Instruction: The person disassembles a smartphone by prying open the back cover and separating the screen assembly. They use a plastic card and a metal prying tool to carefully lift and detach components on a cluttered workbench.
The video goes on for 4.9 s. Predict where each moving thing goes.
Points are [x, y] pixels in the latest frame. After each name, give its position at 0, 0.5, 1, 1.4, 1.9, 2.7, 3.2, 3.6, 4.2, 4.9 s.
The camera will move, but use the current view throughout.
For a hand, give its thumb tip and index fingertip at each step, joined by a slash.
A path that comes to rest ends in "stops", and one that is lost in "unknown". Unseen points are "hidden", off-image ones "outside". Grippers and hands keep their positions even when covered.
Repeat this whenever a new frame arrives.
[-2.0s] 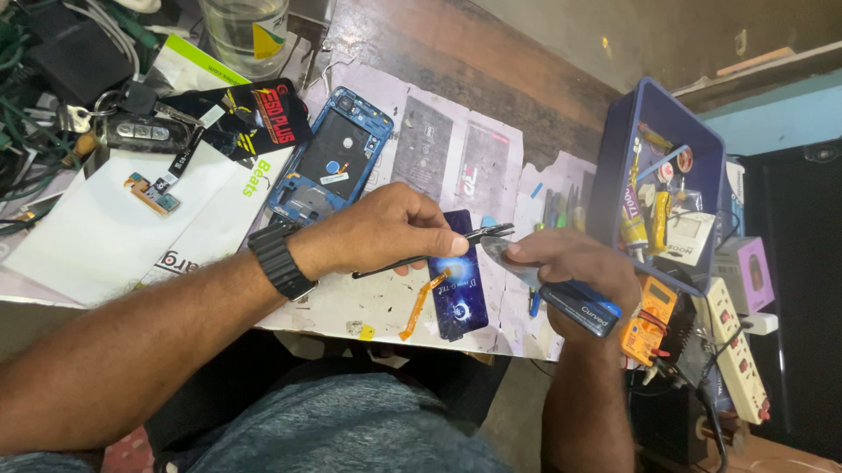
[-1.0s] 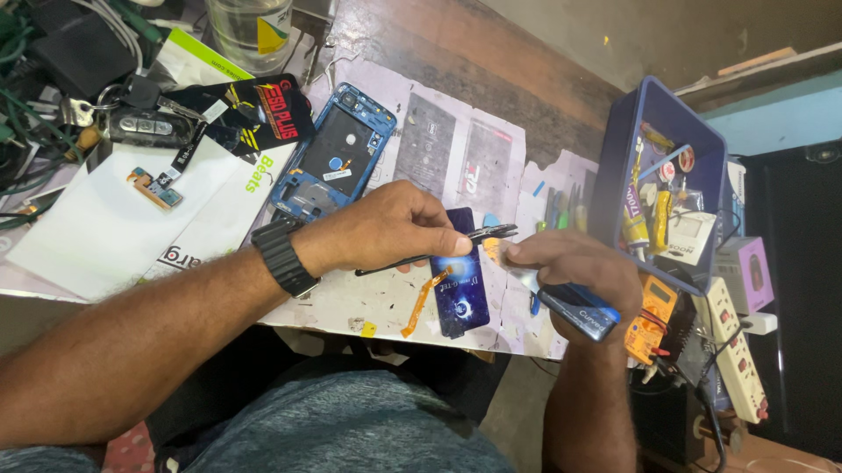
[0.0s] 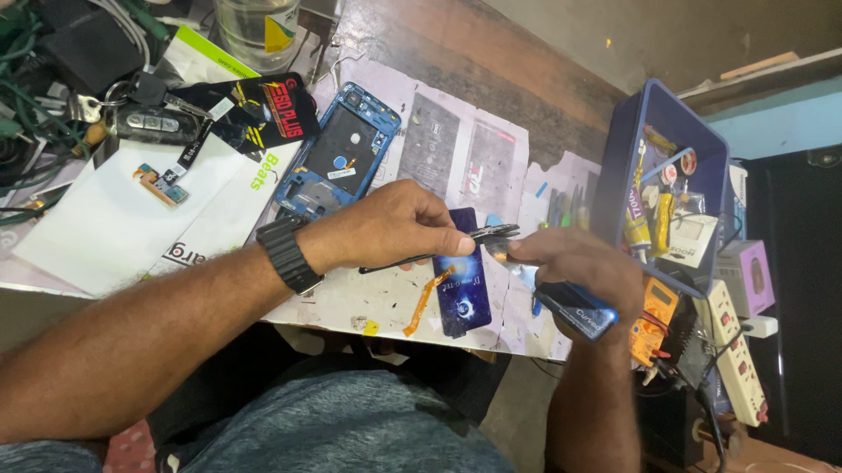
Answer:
metal prying tool with dark blue 'Curved' handle: [560, 297] [562, 294] [558, 298] [563, 285] [554, 295] [545, 296] [533, 301] [527, 295] [525, 291] [513, 282]
right hand: [541, 285]/[539, 274] [527, 271]/[530, 257] [521, 277]/[527, 260] [540, 272]/[530, 256] [527, 278]/[525, 263] [508, 270]/[519, 262] [505, 277]/[514, 269] [500, 270]/[510, 266] [503, 280]/[513, 269] [497, 263]/[509, 262]

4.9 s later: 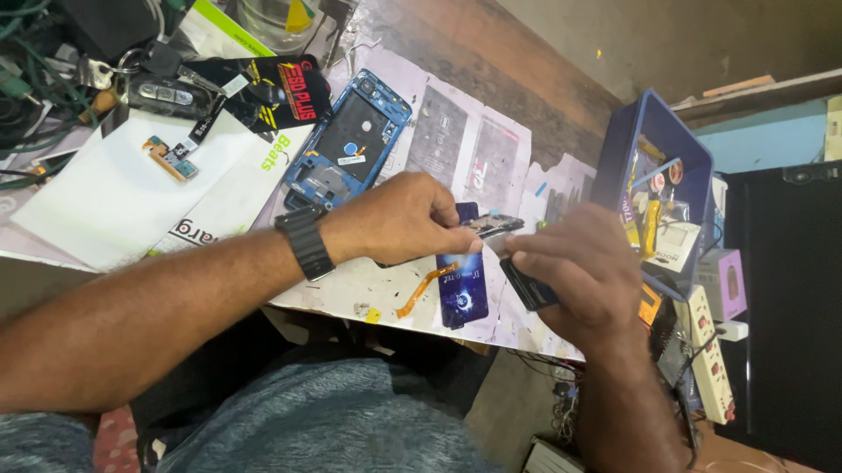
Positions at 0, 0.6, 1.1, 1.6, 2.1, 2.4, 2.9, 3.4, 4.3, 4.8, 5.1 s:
metal prying tool with dark blue 'Curved' handle: [525, 279] [525, 282] [524, 278] [521, 296] [526, 292] [525, 288] [518, 282] [518, 282] [536, 277] [555, 271] [550, 274]
left hand: [474, 250]/[441, 243] [471, 251]/[440, 240] [471, 254]/[440, 243] [467, 259]/[445, 241] [464, 260]/[443, 246] [467, 256]/[439, 243] [466, 256]/[441, 244] [466, 259]/[442, 245] [463, 266]/[444, 250] stops
right hand: [509, 259]/[522, 259] [507, 263]/[520, 261] [508, 259]/[522, 259] [506, 281]/[514, 266] [503, 272]/[517, 263] [507, 273]/[519, 261] [500, 269]/[513, 257] [509, 275]/[510, 255] [509, 259]/[522, 255] [525, 260]/[533, 251] [522, 260]/[537, 255]

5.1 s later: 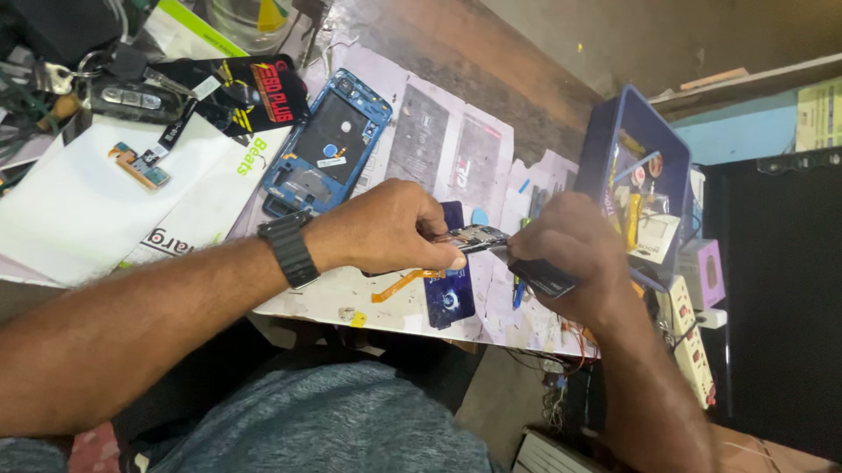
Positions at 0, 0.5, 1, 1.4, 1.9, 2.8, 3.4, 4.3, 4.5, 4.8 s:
metal prying tool with dark blue 'Curved' handle: [534, 272] [528, 287] [516, 299] [507, 304] [500, 310] [503, 304] [526, 293] [521, 286] [520, 287] [535, 281]
left hand: [453, 265]/[434, 252] [452, 267]/[434, 254] [456, 266]/[434, 251] [452, 266]/[435, 243] [450, 266]/[434, 235] [455, 261]/[430, 233] [458, 265]/[435, 256] stops
right hand: [506, 258]/[521, 253] [507, 273]/[522, 263] [497, 281]/[515, 270] [494, 279]/[508, 270] [488, 270]/[507, 280] [491, 271]/[511, 278] [511, 285]/[516, 267] [508, 283]/[511, 263] [511, 286]/[511, 264] [513, 269]/[519, 260]

